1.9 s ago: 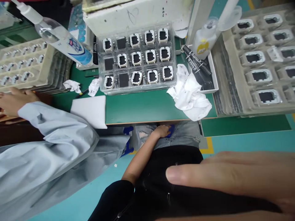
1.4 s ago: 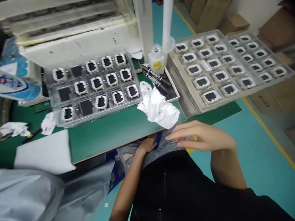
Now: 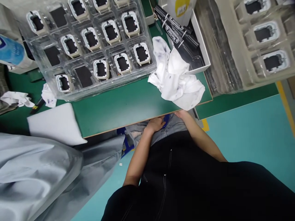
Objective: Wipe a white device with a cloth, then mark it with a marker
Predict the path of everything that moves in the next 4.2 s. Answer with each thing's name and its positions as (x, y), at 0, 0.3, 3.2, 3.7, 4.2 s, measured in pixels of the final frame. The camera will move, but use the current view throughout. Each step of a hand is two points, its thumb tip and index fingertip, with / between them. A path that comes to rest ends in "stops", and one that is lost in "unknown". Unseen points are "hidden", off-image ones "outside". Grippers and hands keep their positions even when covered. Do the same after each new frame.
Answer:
left hand: (167, 122)/(166, 117) (152, 131)/(146, 123) (134, 136)/(135, 139) (97, 82)/(92, 70) (110, 73)/(102, 65)
right hand: (167, 102)/(167, 101) (179, 131)/(177, 124) unknown

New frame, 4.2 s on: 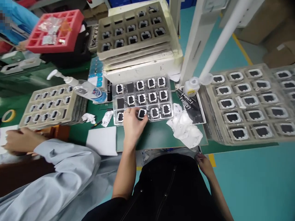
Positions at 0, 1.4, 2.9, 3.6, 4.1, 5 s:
white watch case: (142, 114) (164, 134) (165, 132) (164, 133) (164, 134) (165, 135)
crumpled white cloth: (190, 136) (186, 130) (185, 133) (175, 135) stops
left hand: (144, 115)/(142, 111) (169, 133)/(163, 134) (169, 133)/(165, 133) (168, 134)/(163, 132) (169, 135)/(164, 134) (171, 137)/(167, 135)

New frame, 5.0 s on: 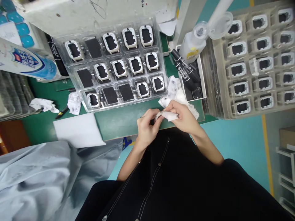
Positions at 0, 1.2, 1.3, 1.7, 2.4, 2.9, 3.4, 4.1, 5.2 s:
crumpled white cloth: (170, 115) (178, 113) (179, 113) (180, 114) (187, 113) (190, 112) (178, 114) (170, 113) (176, 114)
right hand: (162, 116)/(167, 115) (169, 106)/(175, 107) (172, 107)/(177, 107) (175, 110)/(179, 108) (185, 108)/(188, 109) (187, 105)/(190, 105) (168, 111)/(184, 109) (162, 114)/(179, 111) (168, 112)/(183, 112)

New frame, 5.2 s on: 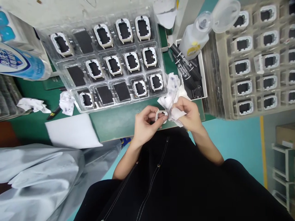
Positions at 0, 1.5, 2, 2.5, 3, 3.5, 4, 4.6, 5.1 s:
white watch case: (161, 116) (159, 116) (158, 116) (158, 116) (157, 116) (154, 115) stops
crumpled white cloth: (176, 114) (167, 112) (167, 111) (166, 112) (169, 110) (167, 110) (181, 111) stops
black marker: (185, 74) (185, 74) (185, 74) (185, 74) (185, 74) (185, 74) (185, 74) (184, 74) (209, 114)
left hand: (170, 118)/(160, 116) (167, 117)/(158, 115) (164, 117)/(157, 115) (167, 117)/(156, 115) (164, 114)/(154, 114) (160, 113)/(151, 113) stops
right hand: (167, 113)/(183, 113) (164, 111)/(181, 117) (164, 109)/(180, 117) (163, 110)/(179, 117) (169, 110)/(180, 116) (165, 109)/(179, 116) (182, 114)/(178, 112) (179, 78)/(182, 71) (203, 110)/(205, 93)

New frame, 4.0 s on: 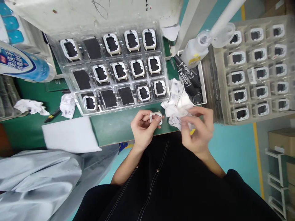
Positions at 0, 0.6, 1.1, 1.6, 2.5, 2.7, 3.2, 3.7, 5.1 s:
black marker: (186, 80) (185, 81) (212, 119) (181, 135) (179, 136) (179, 137) (180, 136) (180, 136) (184, 133)
right hand: (184, 119)/(180, 117) (180, 84)/(183, 78) (206, 115)/(207, 100) (166, 130)/(172, 127) (162, 127)/(168, 127) (162, 127)/(167, 128) (162, 127)/(168, 127) (162, 128)/(169, 128) (166, 124)/(172, 125)

